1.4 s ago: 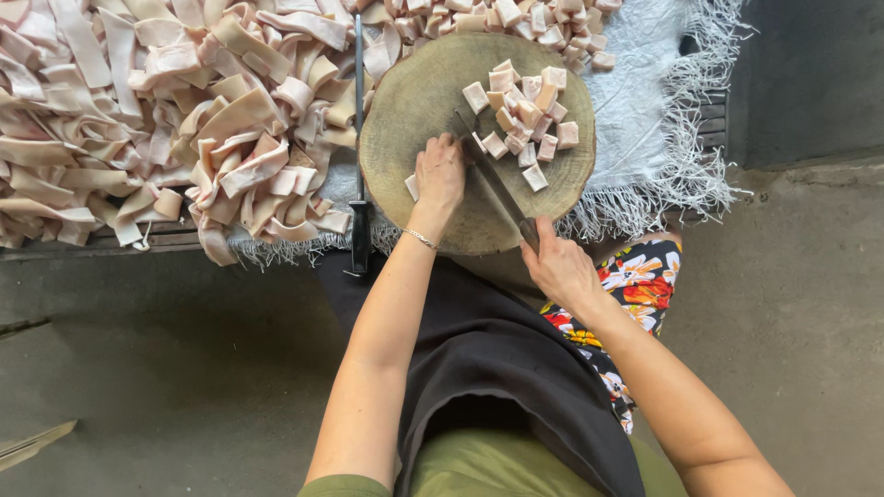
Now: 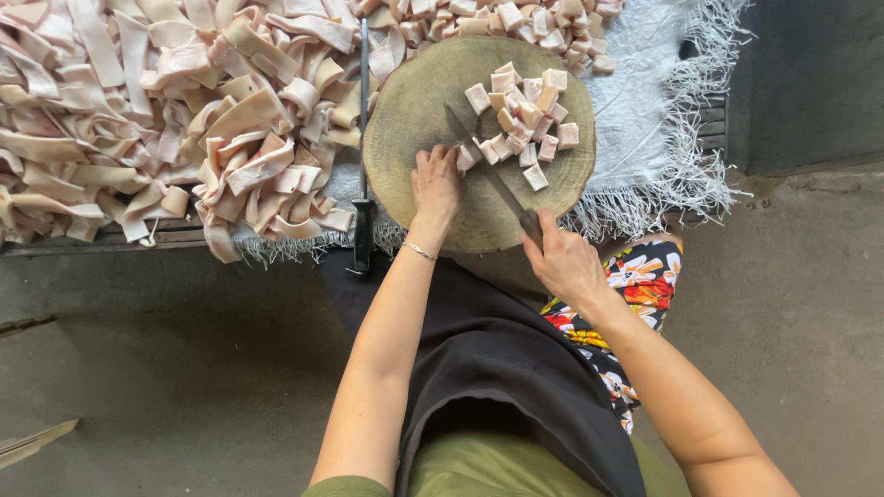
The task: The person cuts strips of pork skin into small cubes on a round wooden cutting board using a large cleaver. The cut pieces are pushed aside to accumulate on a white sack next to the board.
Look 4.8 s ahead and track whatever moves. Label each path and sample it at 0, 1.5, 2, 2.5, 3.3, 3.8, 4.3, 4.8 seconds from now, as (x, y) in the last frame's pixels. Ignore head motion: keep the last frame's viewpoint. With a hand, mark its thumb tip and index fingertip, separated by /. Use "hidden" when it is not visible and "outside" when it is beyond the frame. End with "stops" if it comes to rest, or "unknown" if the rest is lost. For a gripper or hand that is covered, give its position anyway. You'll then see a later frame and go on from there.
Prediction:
large cleaver: (492, 173) (488, 159) (479, 178) (444, 112) (486, 185) (469, 166) (442, 121) (571, 106)
pale pork skin strip: (449, 163) (448, 168) (447, 166) (451, 166) (453, 162) (453, 161) (458, 160) (486, 155)
left hand: (459, 172)/(457, 149) (443, 184)/(432, 154) (447, 164)/(451, 162) (459, 170)/(455, 164) (450, 172)/(442, 150) (446, 164)/(454, 155) (453, 166)/(453, 157) (496, 165)/(473, 137)
right hand: (523, 237)/(539, 214) (519, 226)/(535, 207) (513, 243)/(527, 219) (480, 179)/(495, 154) (522, 246)/(536, 226) (510, 232)/(522, 208) (487, 192)/(501, 154) (574, 190)/(595, 172)

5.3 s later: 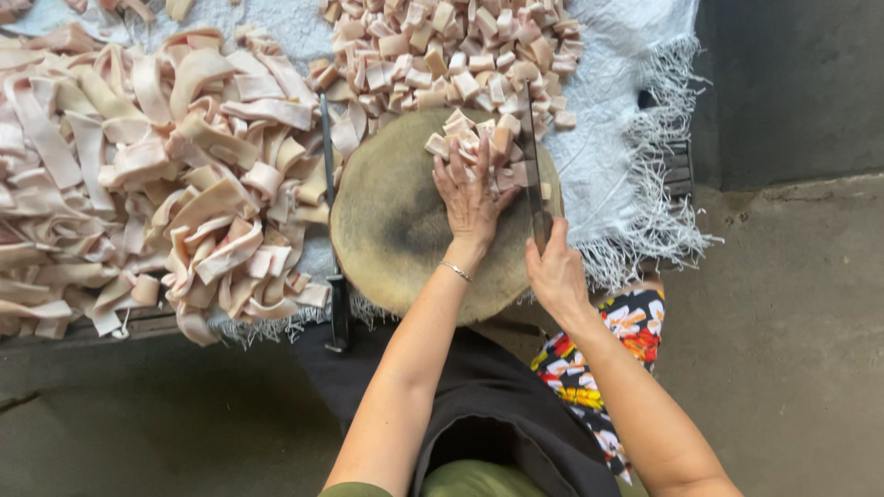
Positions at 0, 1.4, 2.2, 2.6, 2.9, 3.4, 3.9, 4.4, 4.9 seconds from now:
large cleaver: (535, 166) (488, 204) (483, 196) (485, 178) (490, 177) (493, 192) (489, 187) (472, 209) (460, 209)
tapered pork skin strip: hidden hidden (248, 156) (284, 219) (287, 168) (435, 223) (440, 222) (422, 212) (424, 215)
left hand: (515, 192)/(483, 141) (357, 130)/(342, 113) (266, 171)/(265, 152) (281, 215)/(285, 211) (297, 200)/(300, 187) (375, 222)/(365, 198) (409, 217)/(400, 209) (433, 210)/(428, 185) (440, 203)/(447, 192)
right hand: (530, 240)/(549, 220) (516, 276)/(531, 251) (510, 267)/(525, 245) (511, 251)/(528, 228) (512, 247)/(529, 225) (515, 256)/(534, 231) (510, 254)/(529, 230) (500, 278)/(514, 258) (490, 273)/(508, 255)

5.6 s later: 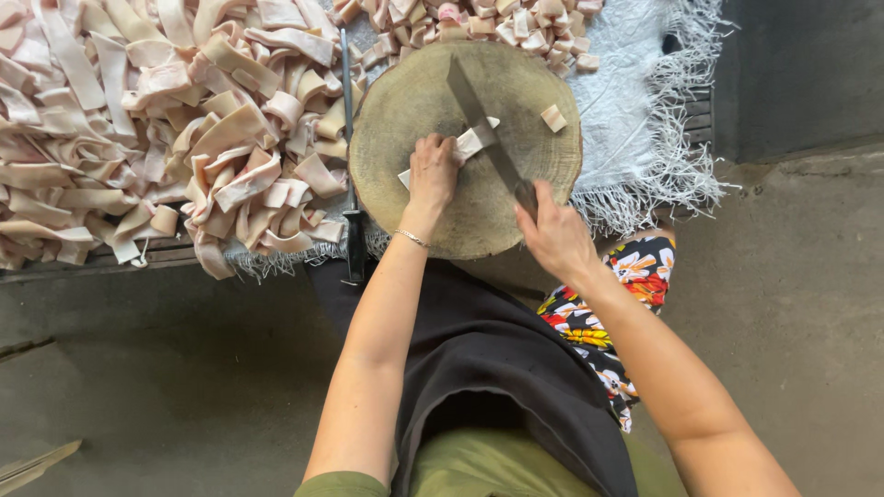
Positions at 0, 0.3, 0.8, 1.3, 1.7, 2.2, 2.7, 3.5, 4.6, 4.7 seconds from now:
large cleaver: (488, 131) (496, 188) (466, 129) (484, 151) (478, 182) (439, 104) (505, 143) (473, 152) (485, 197) (481, 189)
left hand: (458, 160)/(455, 140) (456, 146)/(456, 143) (462, 156)/(467, 148) (448, 172)/(441, 147) (445, 152)/(447, 148) (455, 164)/(453, 151) (457, 149)/(456, 122) (454, 154)/(455, 149) (439, 151)/(438, 158) (441, 153)/(441, 154)
right hand: (519, 208)/(535, 190) (528, 251)/(544, 226) (502, 199)/(517, 176) (515, 215)/(530, 196) (512, 245)/(525, 219) (474, 176)/(491, 156) (529, 213)/(544, 197) (505, 214)/(520, 195) (519, 256)/(534, 230) (517, 249)/(532, 226)

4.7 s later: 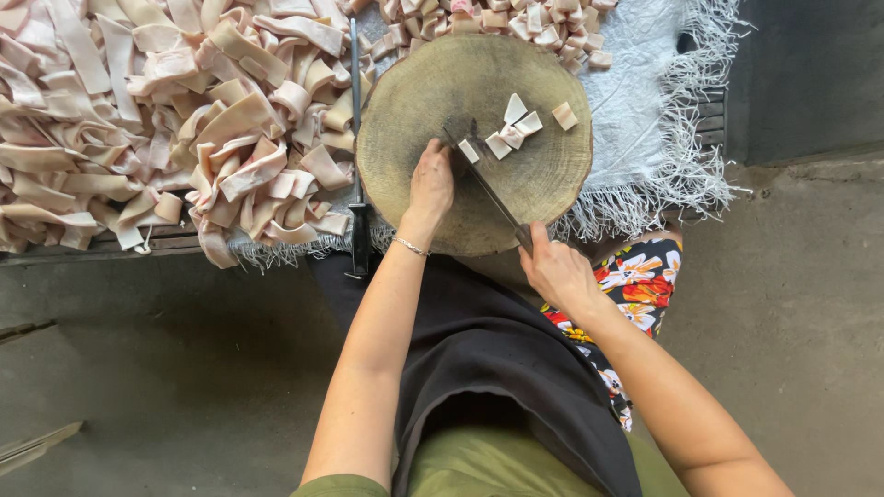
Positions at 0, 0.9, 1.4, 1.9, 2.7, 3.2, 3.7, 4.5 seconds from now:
large cleaver: (488, 191) (472, 186) (465, 181) (469, 132) (470, 172) (517, 133) (512, 144) (462, 138)
thick pinkish pork skin strip: (325, 167) (325, 167) (325, 167) (325, 167) (312, 169) (353, 155) (436, 166) (444, 168)
small bunch of pork skin cubes: (512, 128) (512, 128) (512, 128) (512, 128) (506, 129) (541, 114) (526, 114) (526, 114)
left hand: (447, 153)/(447, 153) (441, 178)/(433, 162) (440, 165)/(438, 164) (453, 173)/(444, 158) (340, 178)/(302, 166) (348, 151)/(347, 144) (430, 184)/(407, 152) (456, 161)/(458, 157)
right hand: (523, 251)/(538, 229) (513, 249)/(526, 223) (506, 244)/(518, 223) (502, 202)/(515, 191) (509, 234)/(522, 214) (533, 210)/(545, 199) (534, 215)/(548, 196) (495, 203)/(508, 182)

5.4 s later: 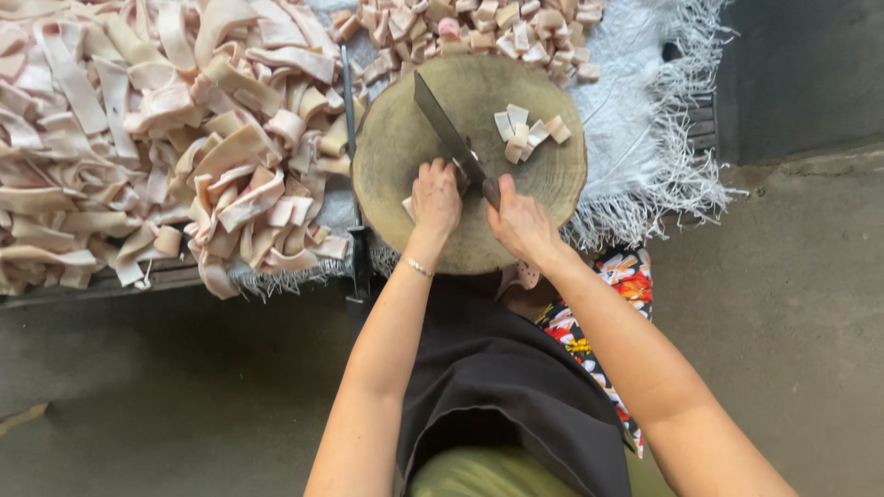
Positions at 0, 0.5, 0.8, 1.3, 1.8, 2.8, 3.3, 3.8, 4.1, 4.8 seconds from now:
large cleaver: (452, 135) (477, 146) (476, 136) (476, 131) (486, 135) (504, 120) (508, 142) (506, 182) (472, 120) (498, 148)
thick pinkish pork skin strip: (438, 193) (441, 184) (442, 168) (445, 154) (452, 161) (472, 167) (473, 149) (464, 157) (466, 155) (472, 157)
left hand: (455, 180)/(454, 173) (460, 185)/(453, 171) (461, 171)/(452, 161) (454, 176)/(451, 140) (462, 185)/(460, 147) (467, 170)/(475, 160) (473, 168)/(467, 143) (468, 155)/(471, 150) (469, 160)/(472, 152) (470, 175)/(464, 143)
right hand: (491, 205)/(505, 186) (514, 202)/(527, 177) (509, 195)/(521, 169) (506, 189)/(519, 165) (516, 191)/(528, 171) (530, 191)/(547, 174) (536, 210)/(551, 189) (535, 241)/(550, 219) (507, 192)/(520, 168) (529, 217)/(544, 197)

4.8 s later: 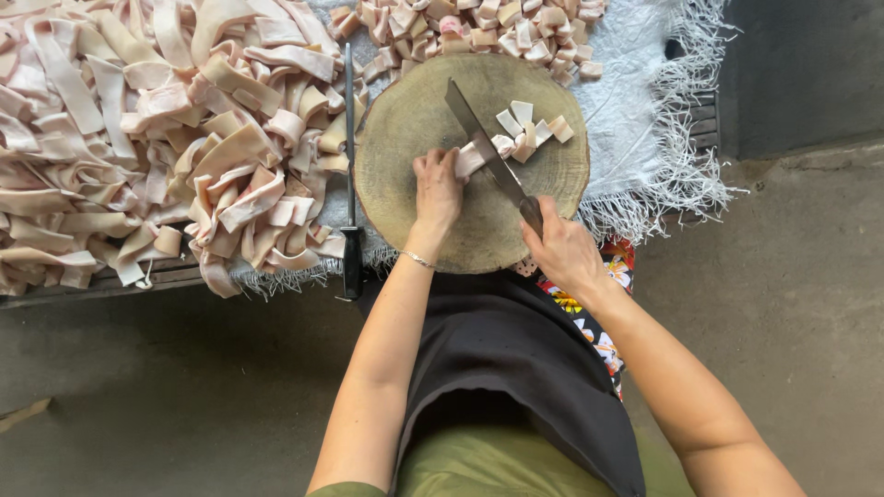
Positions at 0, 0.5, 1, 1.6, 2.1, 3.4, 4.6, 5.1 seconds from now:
large cleaver: (489, 152) (486, 174) (454, 106) (489, 187) (456, 135) (484, 178) (468, 177) (503, 141)
curved pork skin strip: hidden hidden hidden hidden hidden hidden (280, 235) (272, 163)
small bunch of pork skin cubes: (522, 133) (522, 133) (522, 133) (522, 133) (522, 133) (522, 133) (500, 139) (527, 122)
left hand: (463, 180)/(456, 146) (457, 162)/(461, 152) (465, 180)/(459, 143) (450, 157)/(450, 153) (458, 172)/(456, 160) (453, 171)/(457, 163) (321, 222)/(251, 205) (300, 150)/(258, 125)
right hand: (523, 223)/(539, 202) (522, 240)/(536, 215) (488, 173)/(504, 150) (523, 248)/(536, 226) (497, 205)/(510, 178) (517, 243)/(535, 216) (507, 237)/(519, 218) (532, 212)/(549, 191)

